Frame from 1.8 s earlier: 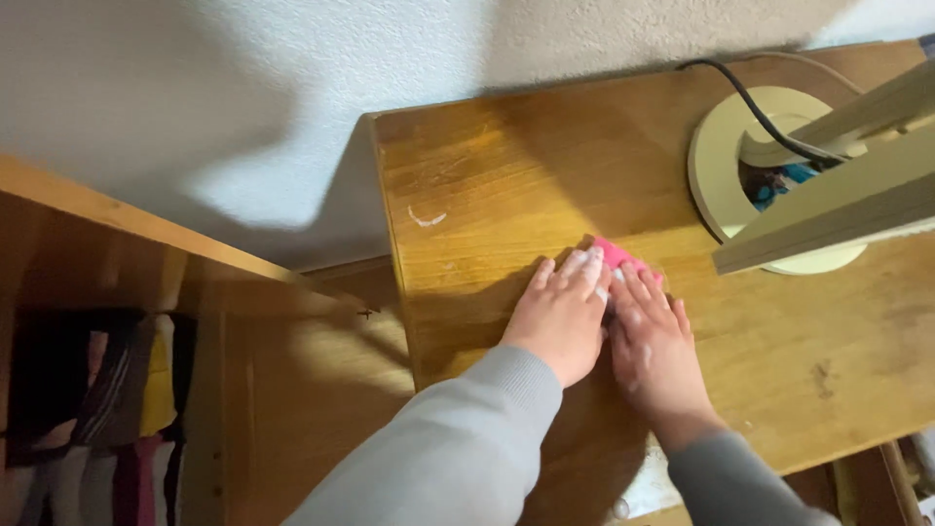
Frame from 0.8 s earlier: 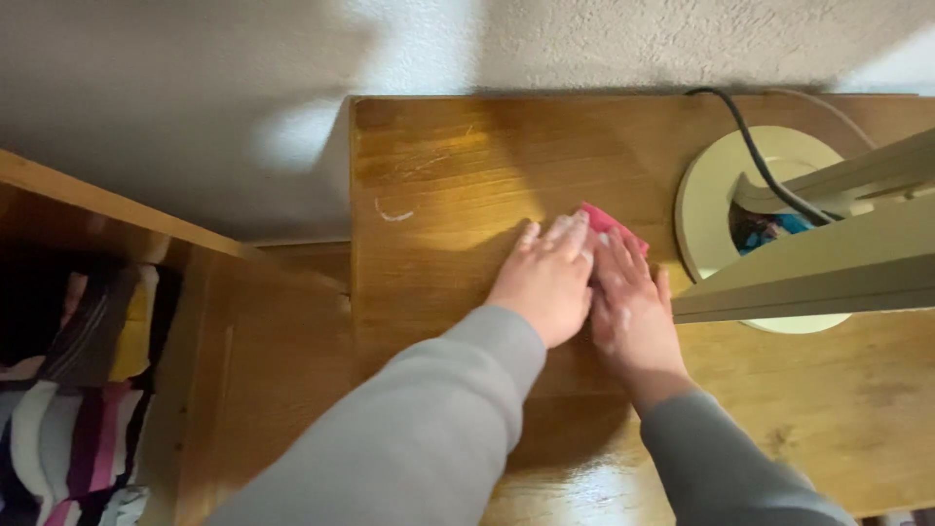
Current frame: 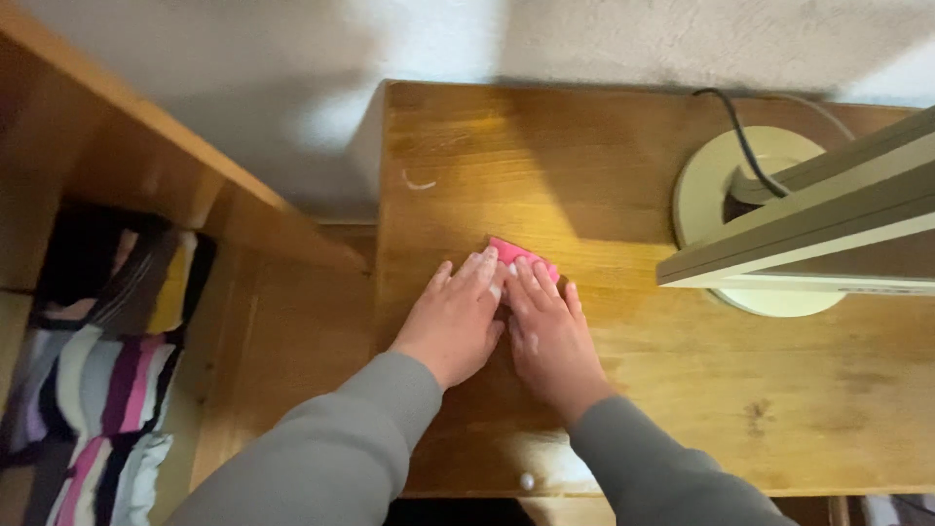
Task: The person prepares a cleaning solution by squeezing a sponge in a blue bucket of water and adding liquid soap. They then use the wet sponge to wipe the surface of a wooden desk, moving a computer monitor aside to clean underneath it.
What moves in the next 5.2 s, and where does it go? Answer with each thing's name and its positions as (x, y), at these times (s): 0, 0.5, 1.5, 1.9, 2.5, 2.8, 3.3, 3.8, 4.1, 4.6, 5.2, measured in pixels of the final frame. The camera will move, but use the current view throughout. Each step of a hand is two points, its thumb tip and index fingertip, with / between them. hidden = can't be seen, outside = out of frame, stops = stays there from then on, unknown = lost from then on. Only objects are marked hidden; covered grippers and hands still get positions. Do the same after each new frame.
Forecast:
folded pink sponge cloth: (517, 264) (496, 338) (417, 417) (407, 321) (403, 431) (479, 390) (504, 433) (446, 403) (507, 349) (651, 367) (604, 424)
left hand: (501, 326)/(501, 270) (478, 397)/(489, 342) (412, 423)/(403, 422) (395, 330)/(398, 336) (396, 440)/(400, 433) (452, 419)/(473, 399) (484, 461)/(493, 448) (431, 424)/(436, 415) (490, 375)/(502, 358) (629, 404)/(646, 375) (568, 468)/(586, 425)
right hand: (515, 325)/(505, 275) (512, 380)/(495, 350) (409, 433)/(402, 415) (420, 338)/(402, 311) (409, 451)/(393, 433) (484, 414)/(472, 388) (509, 462)/(504, 428) (457, 438)/(443, 404) (533, 383)/(508, 347) (684, 419)/(648, 373) (634, 479)/(600, 431)

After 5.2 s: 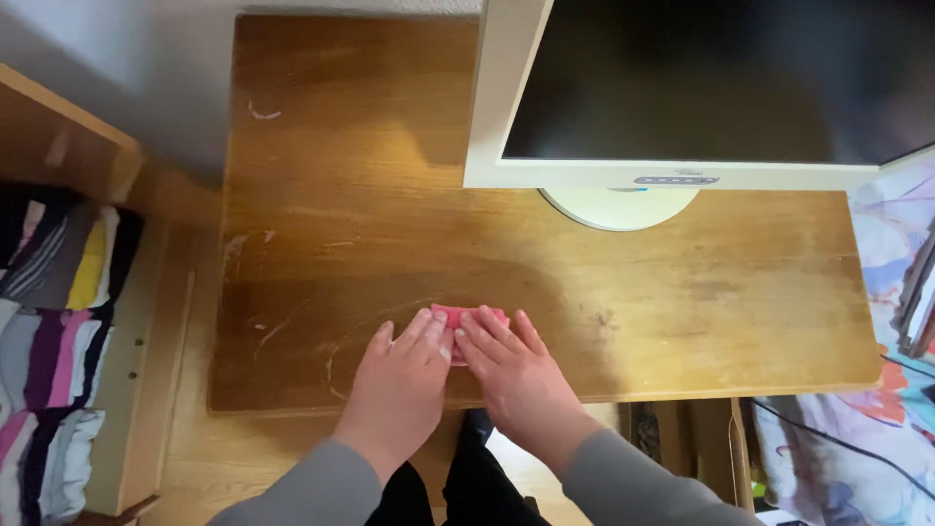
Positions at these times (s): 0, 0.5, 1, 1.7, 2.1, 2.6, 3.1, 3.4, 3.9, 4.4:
folded pink sponge cloth: (465, 330) (553, 365) (472, 371) (528, 314) (479, 258) (560, 302) (489, 249) (530, 227) (638, 276) (561, 311)
left hand: (430, 373)/(449, 334) (507, 402)/(544, 367) (444, 420)/(461, 374) (506, 359)/(515, 310) (484, 328)/(472, 261) (527, 353)/(545, 301) (481, 321)/(472, 252) (526, 293)/(515, 230) (601, 333)/(619, 277) (505, 367)/(535, 315)
right hand: (491, 380)/(458, 335) (600, 416)/(551, 374) (509, 413)/(466, 378) (553, 344)/(520, 319) (517, 302)/(481, 262) (579, 356)/(550, 306) (503, 298)/(481, 253) (541, 276)/(525, 233) (634, 334)/(622, 283) (557, 359)/(541, 310)

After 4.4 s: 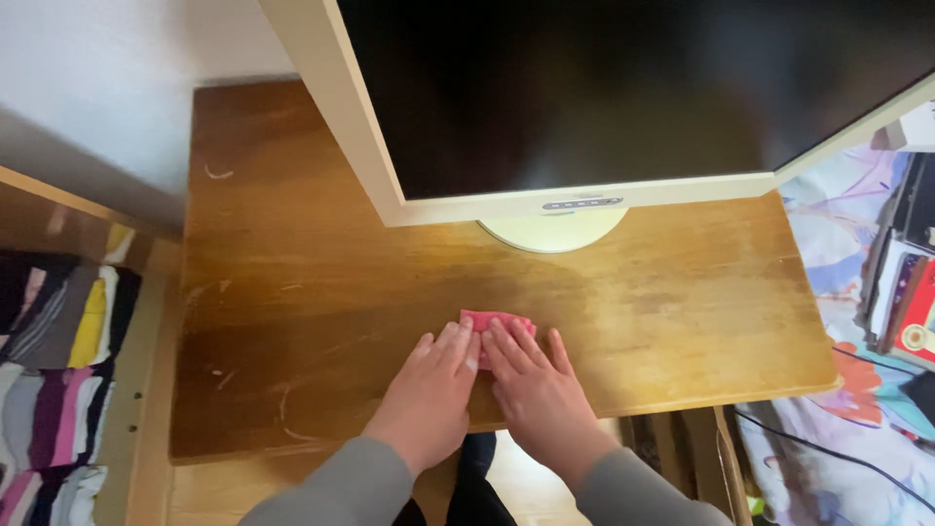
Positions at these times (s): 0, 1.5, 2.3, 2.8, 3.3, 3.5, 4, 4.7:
cream computer monitor: (584, 85) (584, 85) (653, 24) (644, 46) (641, 40) (642, 46) (626, 10) (599, 28)
left hand: (452, 394)/(479, 340) (453, 364)/(478, 317) (399, 222)/(395, 187) (431, 223)/(408, 191) (409, 213)/(401, 194) (412, 210)/(391, 191) (467, 245)/(432, 241) (518, 292)/(485, 235)
right hand: (501, 383)/(483, 335) (511, 383)/(492, 337) (870, 157)/(822, 153) (853, 128)/(782, 140) (807, 142)/(749, 156) (814, 140)/(764, 155) (684, 226)/(676, 215) (633, 224)/(632, 215)

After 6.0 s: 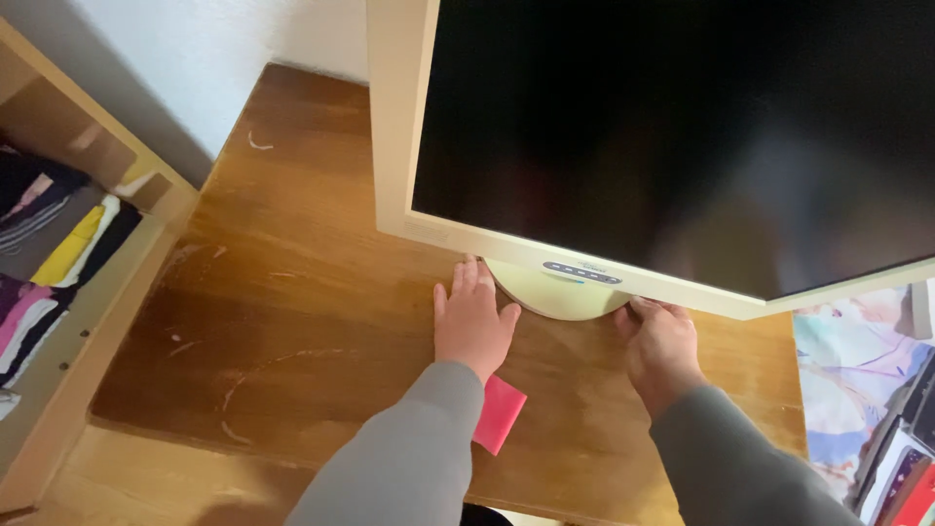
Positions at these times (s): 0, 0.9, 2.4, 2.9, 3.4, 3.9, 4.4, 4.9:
folded pink sponge cloth: (494, 412) (445, 417) (480, 336) (515, 450) (610, 361) (689, 434) (720, 477) (708, 404)
cream computer monitor: (657, 139) (598, 186) stops
left hand: (514, 304)/(480, 264) (412, 437)/(447, 402) (472, 345)/(471, 358) (480, 468)/(496, 452) (540, 378)/(547, 372) (567, 426)/(571, 424) (587, 449)/(593, 444) (613, 393)/(613, 389)
right hand: (633, 294)/(638, 289) (465, 454)/(448, 405) (504, 362)/(478, 355) (534, 509)/(499, 456) (585, 396)/(553, 373) (635, 462)/(586, 428) (657, 479)/(611, 454) (661, 451)/(620, 395)

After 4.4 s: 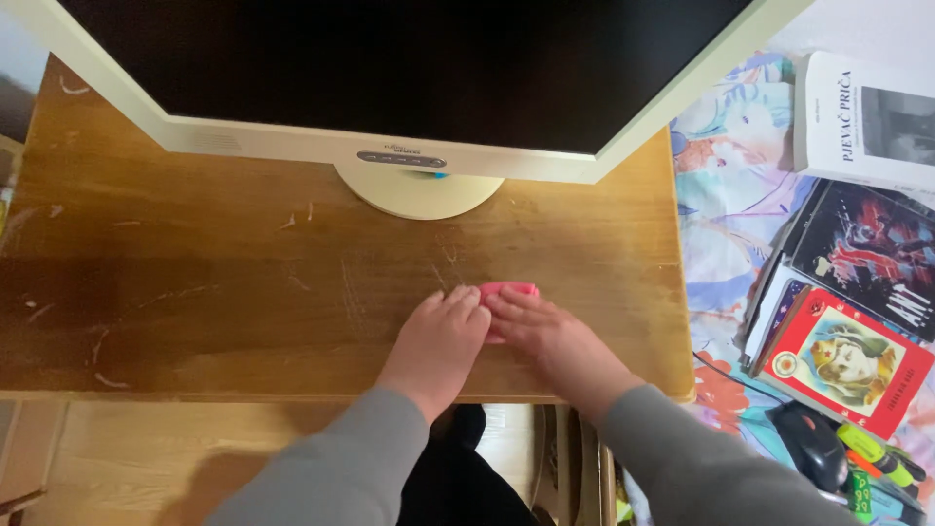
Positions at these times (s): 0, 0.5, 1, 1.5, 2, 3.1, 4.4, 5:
folded pink sponge cloth: (504, 304) (510, 252) (566, 339) (630, 279) (636, 177) (617, 84) (558, 64) (542, 46)
left hand: (473, 326)/(480, 321) (486, 269)/(491, 266) (537, 388)/(551, 346) (603, 321)/(611, 285) (629, 232)/(617, 186) (627, 131)/(600, 93) (571, 105)/(550, 74) (550, 75)/(545, 66)
right hand: (524, 336)/(480, 321) (544, 315)/(497, 271) (597, 399)/(550, 353) (664, 321)/(614, 290) (660, 198)/(623, 190) (631, 106)/(603, 100) (585, 82)/(559, 81) (555, 67)/(565, 69)

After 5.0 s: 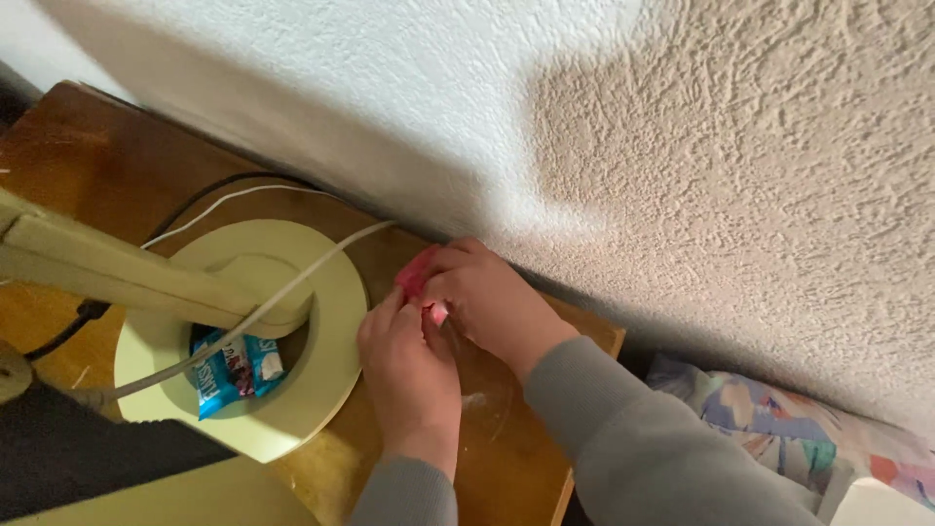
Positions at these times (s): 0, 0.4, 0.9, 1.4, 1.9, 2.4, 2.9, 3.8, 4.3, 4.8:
folded pink sponge cloth: (425, 281) (510, 305) (446, 274) (526, 310) (454, 354) (391, 441) (410, 374) outside outside outside
left hand: (425, 318)/(425, 303) (520, 338)/(512, 349) (443, 307)/(443, 309) (520, 341)/(525, 348) (452, 429)/(443, 369) outside/(374, 462) (407, 447)/(394, 388) outside outside outside
right hand: (435, 311)/(440, 322) (514, 333)/(513, 340) (452, 306)/(451, 308) (537, 345)/(529, 340) (472, 416)/(445, 389) (417, 516)/(380, 465) (432, 442)/(401, 389) outside outside outside

